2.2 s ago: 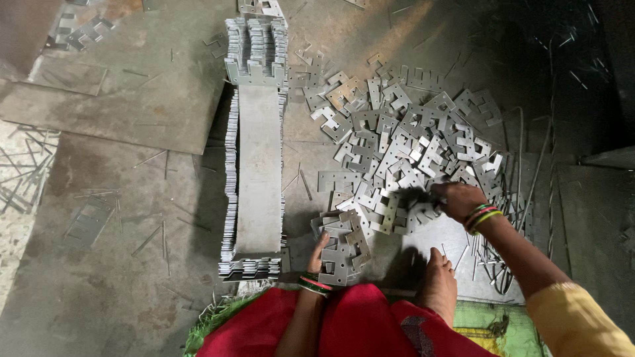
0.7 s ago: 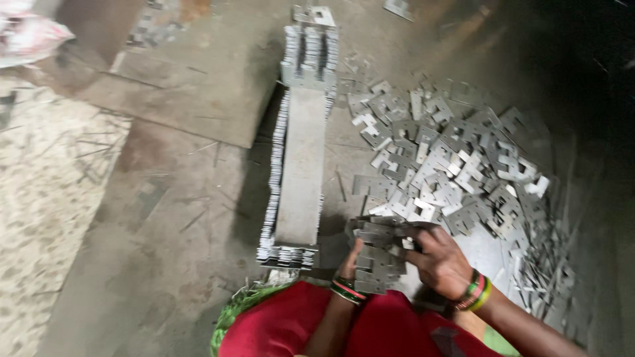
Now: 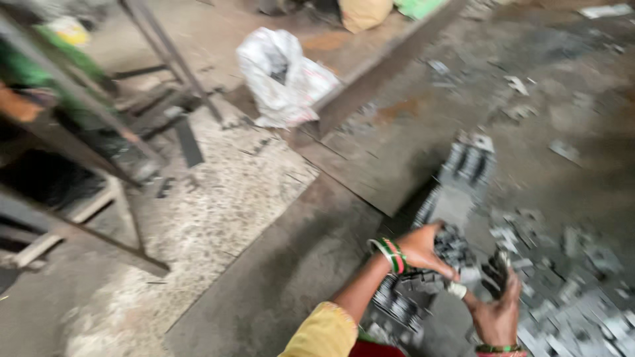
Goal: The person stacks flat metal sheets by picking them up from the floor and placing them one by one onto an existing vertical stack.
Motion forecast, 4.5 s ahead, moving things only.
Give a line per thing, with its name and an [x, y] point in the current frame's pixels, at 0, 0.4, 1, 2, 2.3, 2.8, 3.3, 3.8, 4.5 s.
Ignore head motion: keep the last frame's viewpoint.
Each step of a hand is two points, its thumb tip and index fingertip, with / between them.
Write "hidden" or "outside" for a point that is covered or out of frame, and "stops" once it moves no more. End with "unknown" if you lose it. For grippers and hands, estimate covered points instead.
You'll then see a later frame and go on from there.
bunch of E-shaped metal sheets: [451, 260] [439, 284] [419, 266] [421, 258] [424, 256] [449, 179] [454, 182] stops
left hand: [455, 277]/[449, 224] [431, 302]/[430, 274] [386, 223]/[407, 217] [392, 222]/[415, 221] [426, 244]/[413, 224] [414, 281]/[412, 240] [474, 290]/[464, 261] [505, 329]/[475, 290] [495, 325]/[482, 309]
right hand: [455, 287]/[494, 259] [437, 286]/[468, 250] [422, 292]/[455, 246] [423, 282]/[454, 235] [424, 284]/[430, 239] [445, 199]/[456, 167] [586, 262]/[605, 238] outside/[572, 350] outside/[570, 334]

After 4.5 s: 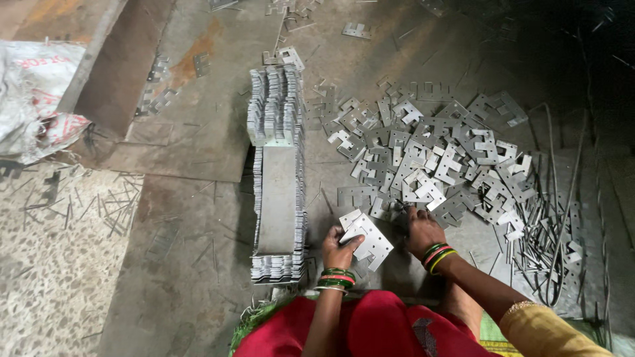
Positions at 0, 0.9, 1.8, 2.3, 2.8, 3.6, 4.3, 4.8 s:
bunch of E-shaped metal sheets: [365, 239] [357, 246] [346, 215] [372, 257] [363, 237] [372, 247] [360, 250] [360, 255]
E-shaped metal sheet: hidden [400, 217] [387, 218] [386, 213] [364, 65] stops
E-shaped metal sheet: hidden hidden hidden hidden [430, 196] [370, 119] [319, 54] [319, 54]
left hand: [362, 238]/[350, 230] [352, 243]/[341, 238] [338, 219]/[343, 213] [369, 244]/[380, 240] [364, 232]/[362, 222] [358, 230]/[374, 227] [339, 232]/[359, 225] [345, 235]/[366, 236]
right hand: [410, 238]/[414, 207] [410, 243]/[419, 211] [397, 233]/[391, 215] [409, 227]/[394, 210] [439, 211]/[432, 193] [460, 223]/[444, 211] [420, 200]/[431, 181] [418, 210]/[412, 197]

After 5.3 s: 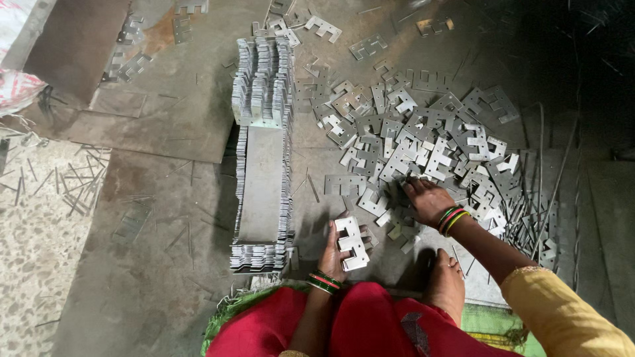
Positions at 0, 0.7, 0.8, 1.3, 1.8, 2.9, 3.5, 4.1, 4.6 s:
bunch of E-shaped metal sheets: [351, 243] [351, 245] [351, 246] [353, 250] [348, 244] [346, 245] [344, 247] [340, 247] [335, 245]
left hand: [329, 225]/[349, 217] [338, 225]/[353, 220] [341, 226]/[353, 220] [336, 226]/[358, 224] [325, 228]/[345, 222] [330, 226]/[344, 222] [315, 223]/[349, 222] [309, 228]/[340, 226] [316, 227]/[335, 222]
right hand: [419, 204]/[409, 183] [420, 223]/[435, 204] [419, 222]/[434, 205] [394, 234]/[401, 204] [381, 223]/[386, 204] [439, 206]/[443, 197] [428, 223]/[408, 212] [381, 228]/[375, 211] [396, 229]/[398, 218]

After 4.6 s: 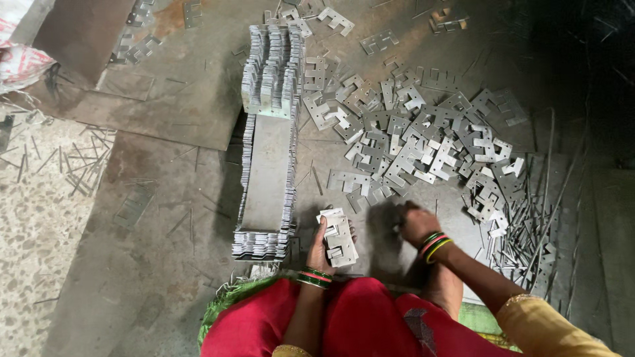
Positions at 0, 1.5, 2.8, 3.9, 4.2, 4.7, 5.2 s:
bunch of E-shaped metal sheets: [338, 238] [344, 246] [351, 239] stops
left hand: [321, 220]/[339, 216] [335, 233]/[342, 229] [340, 222]/[353, 221] [339, 218]/[358, 221] [342, 220]/[354, 220] [341, 219]/[359, 224] [336, 223]/[354, 223]
right hand: [399, 225]/[402, 215] [425, 154]/[417, 126] [443, 193]/[441, 160] [428, 187]/[435, 165] [427, 187]/[435, 167] [411, 206]/[407, 185] [411, 206]/[404, 184]

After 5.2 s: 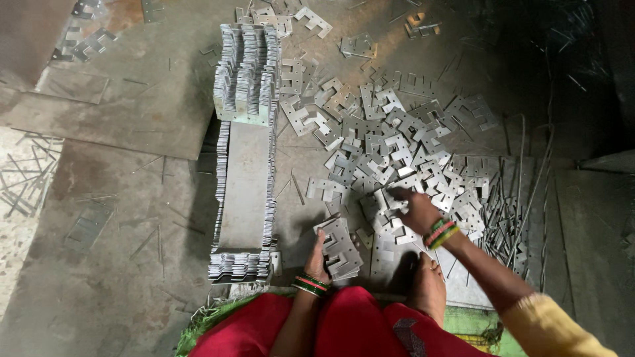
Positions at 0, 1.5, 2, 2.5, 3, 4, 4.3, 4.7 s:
E-shaped metal sheet: hidden [403, 213] [372, 234] [365, 230] hidden hidden hidden hidden
left hand: [319, 231]/[338, 229] [332, 239]/[340, 239] [347, 245]/[346, 237] [318, 225]/[338, 226] [328, 231]/[338, 231] [320, 231]/[333, 229] stops
right hand: [395, 211]/[388, 190] [406, 224]/[420, 200] [378, 233]/[375, 227] [373, 235]/[368, 220] [394, 203]/[377, 192] [380, 215]/[372, 200] [395, 253]/[363, 251] [397, 228]/[397, 217]

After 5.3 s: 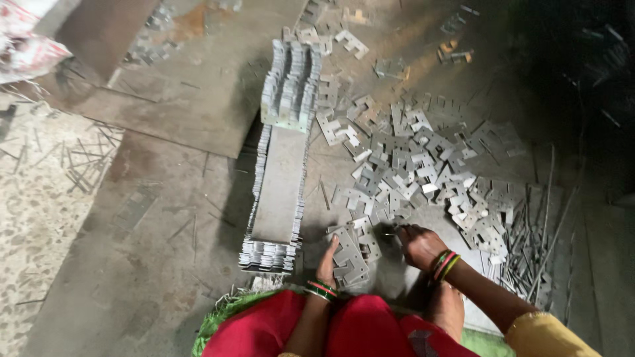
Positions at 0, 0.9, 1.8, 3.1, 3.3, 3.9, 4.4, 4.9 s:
bunch of E-shaped metal sheets: [352, 255] [331, 254] [305, 199] [288, 198] [277, 186] [302, 126] stops
left hand: [335, 238]/[348, 238] [335, 255]/[339, 238] [291, 225]/[296, 198] [278, 184]/[272, 176] [278, 191]/[250, 167] [310, 191]/[297, 167] [363, 203]/[365, 188] [373, 230]/[371, 218]
right hand: [410, 251]/[404, 229] [377, 226]/[375, 212] [303, 220]/[310, 172] [298, 220]/[288, 183] [291, 196]/[286, 159] [401, 142]/[417, 111] [480, 189]/[490, 165] [450, 209]/[448, 200]

